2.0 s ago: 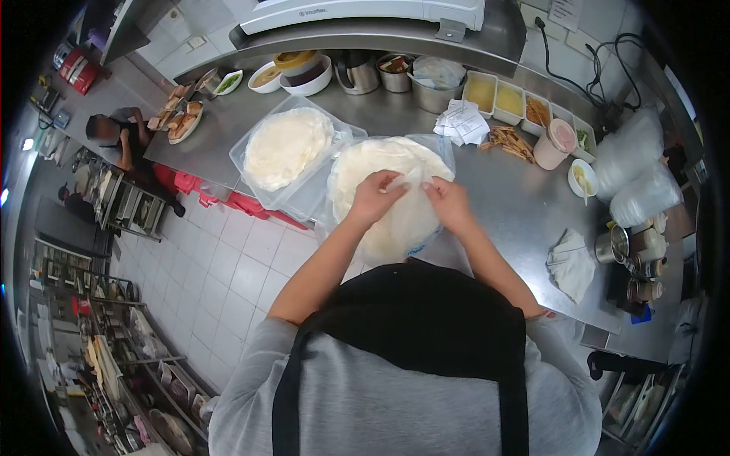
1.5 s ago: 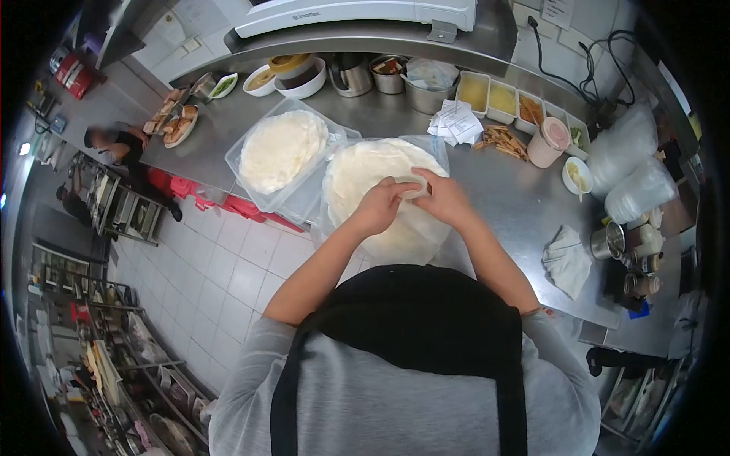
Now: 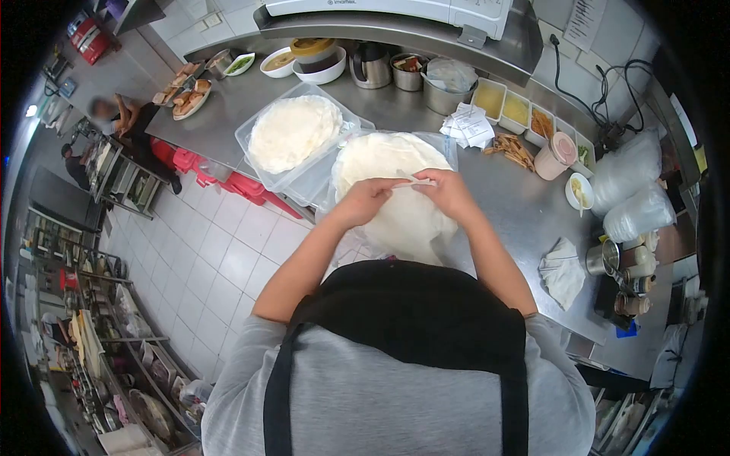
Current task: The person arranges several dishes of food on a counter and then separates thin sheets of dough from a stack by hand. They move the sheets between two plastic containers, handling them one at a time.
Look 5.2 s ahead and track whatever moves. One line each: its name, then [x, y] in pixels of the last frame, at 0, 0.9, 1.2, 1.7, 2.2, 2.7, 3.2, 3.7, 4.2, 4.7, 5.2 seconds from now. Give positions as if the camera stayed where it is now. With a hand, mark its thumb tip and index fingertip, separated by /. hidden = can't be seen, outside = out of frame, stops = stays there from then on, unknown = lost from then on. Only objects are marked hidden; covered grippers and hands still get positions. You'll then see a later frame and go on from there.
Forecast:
thin round dough sheet: [399, 221] [337, 181] [268, 170] [290, 100] [283, 126] [275, 60] [286, 128] [282, 93] [283, 130] [272, 144] hidden
thin round dough sheet: [413, 221] [454, 176] [460, 189] [456, 192] [407, 166] [410, 175] [380, 160] [378, 169] [359, 149] [269, 114] [295, 133]
left hand: [392, 194]/[400, 184] [277, 164]/[286, 168] [255, 134]/[266, 133] [243, 102]/[246, 99] [254, 126]/[245, 112] [267, 45]/[255, 37] [263, 142]/[252, 137] [282, 57]/[269, 46] [278, 153]/[255, 144] [246, 171]/[219, 159] [289, 162]/[287, 146]
right hand: [416, 186]/[419, 179] [489, 147]/[488, 151] [483, 164]/[475, 166] [493, 183]/[492, 176] [436, 149]/[435, 117] [434, 171]/[437, 147] [393, 148]/[394, 120] [399, 169]/[406, 137] [369, 140]/[373, 106] [294, 120]/[301, 86] [365, 130]/[362, 114]

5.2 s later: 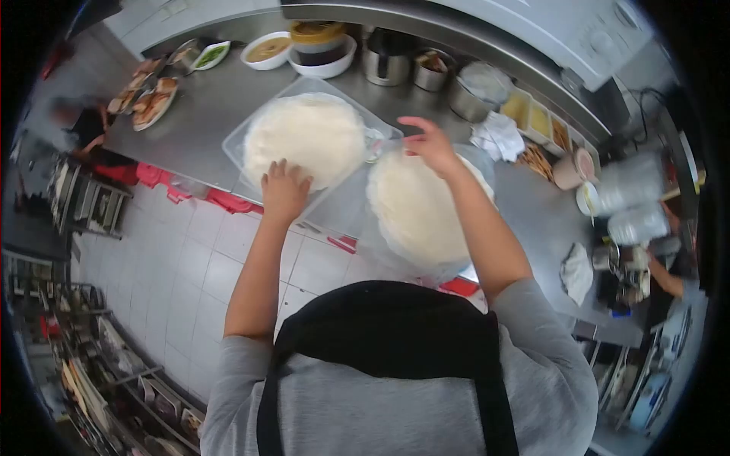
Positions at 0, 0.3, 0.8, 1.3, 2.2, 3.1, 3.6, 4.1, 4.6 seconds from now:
thin round dough sheet: hidden [437, 199] [450, 197] [456, 204] [463, 208] [471, 212] [468, 207] [467, 208] [492, 230]
small bunch of thin dough sheets: hidden [437, 199] [450, 197] [454, 204] [461, 208] [469, 213] [467, 207] [464, 209] [483, 232]
left hand: [310, 184]/[305, 164] [440, 240]/[445, 223] [474, 229]/[474, 220] [484, 222]/[478, 211] [483, 210]/[481, 209] [454, 194]/[452, 187] [452, 191]/[449, 184] [445, 197]/[445, 188] [477, 210]/[488, 197]
right hand: [409, 146]/[403, 125] [495, 213]/[494, 207] [486, 202]/[486, 202] [489, 206]/[485, 207] [486, 214]/[484, 215] [497, 201]/[493, 198] [516, 198]/[514, 199] [519, 196]/[517, 188] [499, 209]/[498, 195]

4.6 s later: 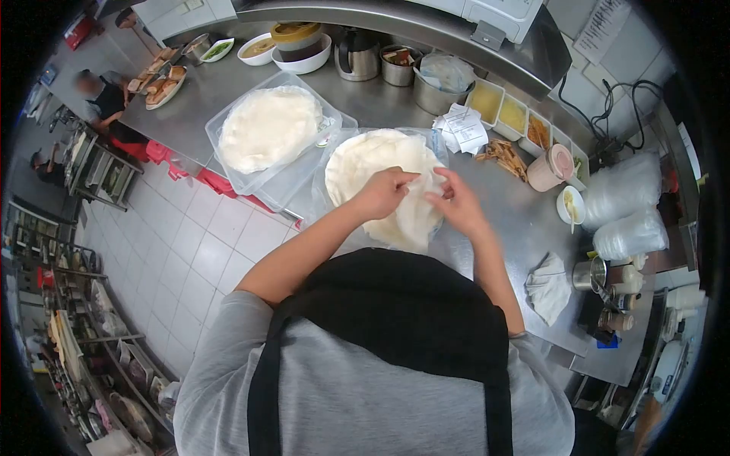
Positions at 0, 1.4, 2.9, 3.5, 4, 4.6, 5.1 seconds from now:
thin round dough sheet: [413, 209] [433, 189] [488, 185] [239, 97] [269, 125] stops
small bunch of thin dough sheets: [401, 210] [395, 190] [242, 162] [156, 211] [224, 163] [406, 189] [406, 205]
left hand: [406, 190]/[420, 178] [396, 161]/[406, 151] [211, 129]/[229, 130] [122, 202]/[138, 183] [207, 133]/[219, 129] [403, 173]/[405, 172] [413, 186]/[412, 185]
right hand: [433, 192]/[434, 177] [449, 158]/[453, 153] [497, 146]/[489, 146] [272, 68]/[272, 63] [328, 109]/[323, 105] [415, 181]/[415, 174] [422, 181]/[419, 183]

